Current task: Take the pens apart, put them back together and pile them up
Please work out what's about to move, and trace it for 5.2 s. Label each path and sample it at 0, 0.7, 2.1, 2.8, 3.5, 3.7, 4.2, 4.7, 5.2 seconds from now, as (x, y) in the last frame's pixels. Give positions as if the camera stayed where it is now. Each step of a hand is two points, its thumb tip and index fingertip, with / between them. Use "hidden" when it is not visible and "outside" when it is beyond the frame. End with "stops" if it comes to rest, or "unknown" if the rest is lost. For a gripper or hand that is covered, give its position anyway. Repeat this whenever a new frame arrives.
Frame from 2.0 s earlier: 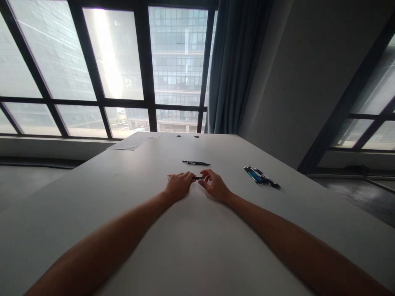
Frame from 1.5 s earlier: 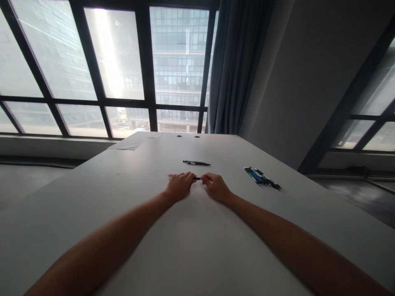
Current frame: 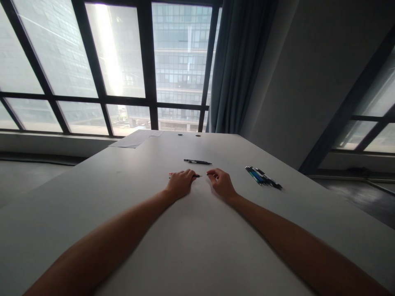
right hand: (209, 175)/(206, 174) (210, 169)/(209, 172) (202, 181)/(201, 179) (207, 179)/(207, 179) (208, 179)/(207, 179) (208, 179)/(208, 179) (204, 182)/(203, 182) stops

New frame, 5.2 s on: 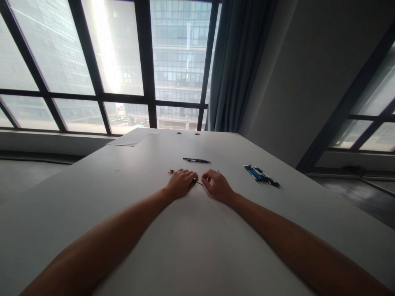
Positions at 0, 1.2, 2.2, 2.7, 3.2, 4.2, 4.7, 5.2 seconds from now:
yellow and black pen: (183, 177) (174, 176) (177, 175) (180, 175) (173, 174) (172, 177) (174, 176) (176, 174)
thin ink refill: hidden (190, 174) (193, 176) (197, 179) (203, 176) (205, 177) (201, 180) (202, 174)
left hand: (196, 181)/(198, 180) (189, 176)/(188, 174) (192, 177)/(190, 178) (196, 179)/(192, 180) (189, 175)/(185, 176) (183, 177)/(185, 174) (186, 175)/(186, 175) (186, 173)/(189, 173)
right hand: (203, 180)/(202, 180) (215, 176)/(214, 178) (215, 174)/(210, 173) (203, 180)/(202, 181) (213, 178)/(212, 180) (227, 165)/(223, 167) (209, 180)/(208, 182) (211, 175)/(210, 178)

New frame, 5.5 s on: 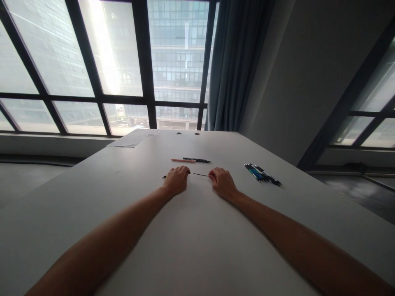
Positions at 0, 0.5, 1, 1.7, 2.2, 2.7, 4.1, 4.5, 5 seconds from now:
yellow and black pen: (177, 174) (182, 176) (180, 166) (182, 174) (184, 177) stops
left hand: (187, 173)/(189, 173) (194, 175)/(198, 172) (182, 162)/(184, 159) (192, 172)/(192, 172) (195, 177)/(194, 177) (195, 177)/(194, 177) stops
right hand: (211, 175)/(210, 178) (207, 174)/(205, 166) (212, 176)/(211, 178) (210, 172)/(208, 173) (209, 175)/(206, 176) (208, 176)/(206, 177) (202, 180)/(202, 177) (205, 178)/(203, 179) (207, 177)/(205, 171)

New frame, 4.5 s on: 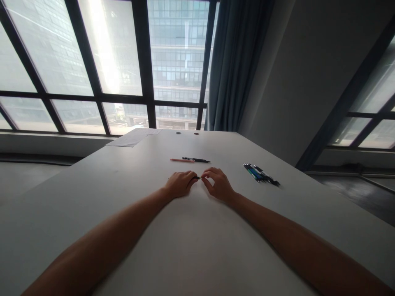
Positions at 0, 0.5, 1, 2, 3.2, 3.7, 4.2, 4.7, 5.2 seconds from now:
small pen tip cone: hidden hidden (216, 171) (203, 175) (202, 176) (201, 178) (201, 179) (200, 180) hidden
right hand: (204, 178)/(202, 179) (206, 177)/(204, 171) (219, 172)/(214, 171) (205, 176)/(203, 175) (203, 177)/(202, 177) (203, 178)/(200, 178) (201, 177)/(200, 180) (200, 180)/(201, 182) (200, 181)/(201, 181)

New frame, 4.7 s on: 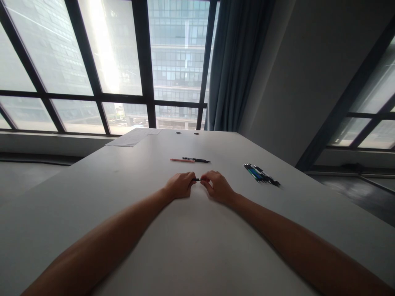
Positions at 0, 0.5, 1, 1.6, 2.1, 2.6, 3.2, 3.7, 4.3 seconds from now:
yellow and black pen: (186, 180) (187, 180) (187, 181) (189, 181) (197, 172) (209, 169) (207, 171) (206, 171) (213, 172)
small pen tip cone: (201, 180) hidden hidden hidden (210, 161) (209, 154) (208, 157) (207, 157) hidden
right hand: (200, 180)/(201, 182) (200, 181)/(201, 181) (201, 180)/(201, 182) (202, 181)/(203, 185) (212, 167)/(213, 168) (206, 173)/(202, 169) (204, 176)/(202, 175) (203, 176)/(203, 177) (210, 171)/(207, 170)

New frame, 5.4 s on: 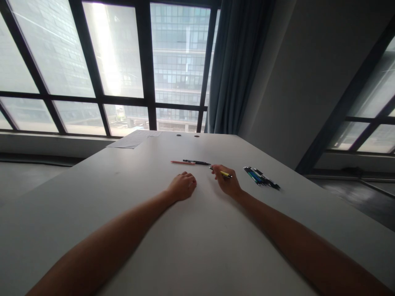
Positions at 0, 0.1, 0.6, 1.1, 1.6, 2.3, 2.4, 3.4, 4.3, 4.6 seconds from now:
yellow and black pen: (222, 173) (222, 178) (222, 177) (220, 183) (208, 182) (210, 179) (211, 179) (272, 176) stops
left hand: (196, 184)/(197, 185) (196, 184)/(197, 185) (195, 184)/(196, 185) (199, 185)/(200, 179) (207, 201)/(211, 188) (201, 191)/(213, 184) (197, 189)/(214, 184) (200, 186)/(200, 187) (196, 183)/(195, 185) (195, 182)/(194, 184)
right hand: (214, 168)/(212, 172) (209, 173)/(210, 175) (208, 181)/(209, 185) (210, 174)/(208, 173) (211, 178)/(207, 166) (212, 176)/(207, 163) (212, 173)/(208, 162) (269, 176)/(268, 174) (203, 166)/(201, 164) (192, 162)/(192, 162)

